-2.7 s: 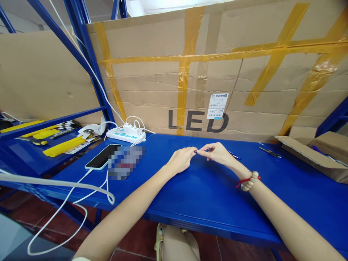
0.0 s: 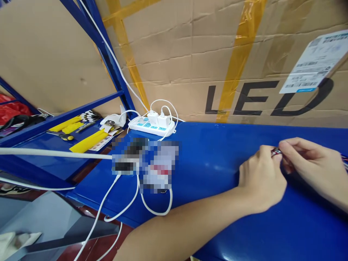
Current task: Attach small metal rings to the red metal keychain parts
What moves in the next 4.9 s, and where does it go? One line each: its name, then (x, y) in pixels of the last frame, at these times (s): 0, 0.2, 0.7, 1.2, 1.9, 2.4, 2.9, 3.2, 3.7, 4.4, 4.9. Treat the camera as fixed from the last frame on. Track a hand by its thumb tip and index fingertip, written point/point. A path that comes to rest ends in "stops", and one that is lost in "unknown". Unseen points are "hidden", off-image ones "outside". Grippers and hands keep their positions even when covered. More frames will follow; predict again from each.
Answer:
red metal keychain part with small ring: (276, 152) (277, 152) (288, 154) (294, 158) (287, 156) (292, 155) (296, 160) (297, 166) (289, 162) (291, 160) (291, 169)
left hand: (278, 157)/(278, 153) (280, 158)/(280, 155) (290, 160)/(287, 151) (298, 165)/(293, 160) (296, 164)/(296, 159) (295, 160)/(286, 155) (296, 166)/(293, 162) (298, 170)/(296, 168) (287, 165)/(284, 166) (292, 164)/(296, 163) (292, 173)/(292, 172)
right hand: (278, 145)/(277, 152) (278, 146)/(279, 153) (294, 145)/(290, 150) (304, 156)/(298, 155) (299, 160)/(297, 162) (309, 157)/(299, 155) (310, 164)/(306, 163) (304, 168)/(304, 172) (299, 165)/(305, 178) (303, 163)/(309, 177) (297, 174)/(301, 182)

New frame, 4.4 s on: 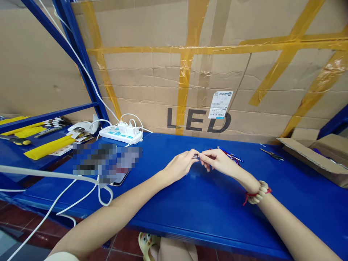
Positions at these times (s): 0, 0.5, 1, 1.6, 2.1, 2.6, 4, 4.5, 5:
right hand: (197, 157)/(204, 166) (199, 165)/(203, 170) (196, 163)/(200, 170) (194, 162)/(199, 169) (199, 156)/(199, 153) (200, 156)/(198, 154) (200, 156)/(199, 159) stops

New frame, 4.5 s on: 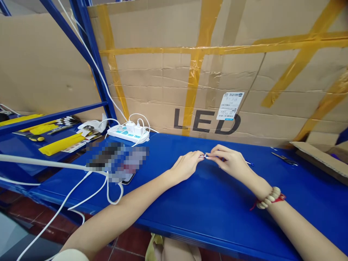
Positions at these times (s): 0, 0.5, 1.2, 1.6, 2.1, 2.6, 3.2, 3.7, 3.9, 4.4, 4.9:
right hand: (211, 157)/(208, 158) (210, 157)/(208, 159) (206, 158)/(208, 163) (208, 156)/(208, 159) (209, 155)/(207, 150) (212, 154)/(207, 154) (211, 156)/(209, 158) stops

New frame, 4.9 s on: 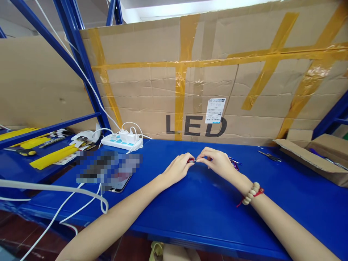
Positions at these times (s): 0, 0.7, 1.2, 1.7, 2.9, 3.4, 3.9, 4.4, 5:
left hand: (194, 163)/(195, 162) (194, 165)/(196, 167) (193, 162)/(195, 164) (193, 163)/(196, 163) (190, 156)/(193, 157) (191, 158)/(194, 158) (191, 159)/(195, 159) (192, 161)/(195, 163) (192, 163)/(195, 163)
right hand: (197, 159)/(198, 161) (198, 161)/(199, 165) (197, 160)/(201, 169) (196, 160)/(200, 170) (198, 156)/(196, 154) (198, 157)/(196, 155) (199, 157)/(196, 156) (198, 159)/(196, 159) (196, 159)/(197, 161)

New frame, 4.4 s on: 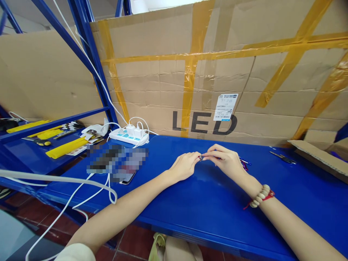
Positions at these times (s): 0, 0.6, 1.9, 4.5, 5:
red metal keychain part with small ring: (200, 157) (199, 158) (199, 161) (208, 161) (209, 162)
left hand: (199, 158)/(202, 161) (199, 160)/(202, 160) (199, 161)/(202, 162) (207, 165)/(209, 160) (207, 166)/(211, 159)

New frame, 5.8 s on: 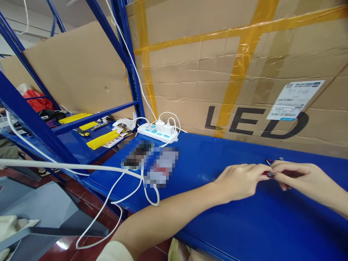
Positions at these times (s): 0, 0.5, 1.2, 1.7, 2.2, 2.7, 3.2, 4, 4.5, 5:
red metal keychain part with small ring: (268, 174) (257, 167) (261, 173) (257, 175) (258, 171) (258, 168) (257, 167) (255, 170) stops
left hand: (266, 177)/(271, 173) (257, 168)/(260, 169) (262, 173)/(261, 179) (260, 178)/(259, 180) (262, 176)/(270, 169) (257, 171)/(260, 170) (255, 170)/(256, 170) (255, 173)/(255, 173) stops
right hand: (268, 175)/(271, 181) (267, 172)/(262, 165) (273, 174)/(266, 174) (261, 175)/(260, 177) (267, 175)/(260, 178) (264, 172)/(260, 173) (268, 172)/(261, 168) (265, 174)/(258, 171) stops

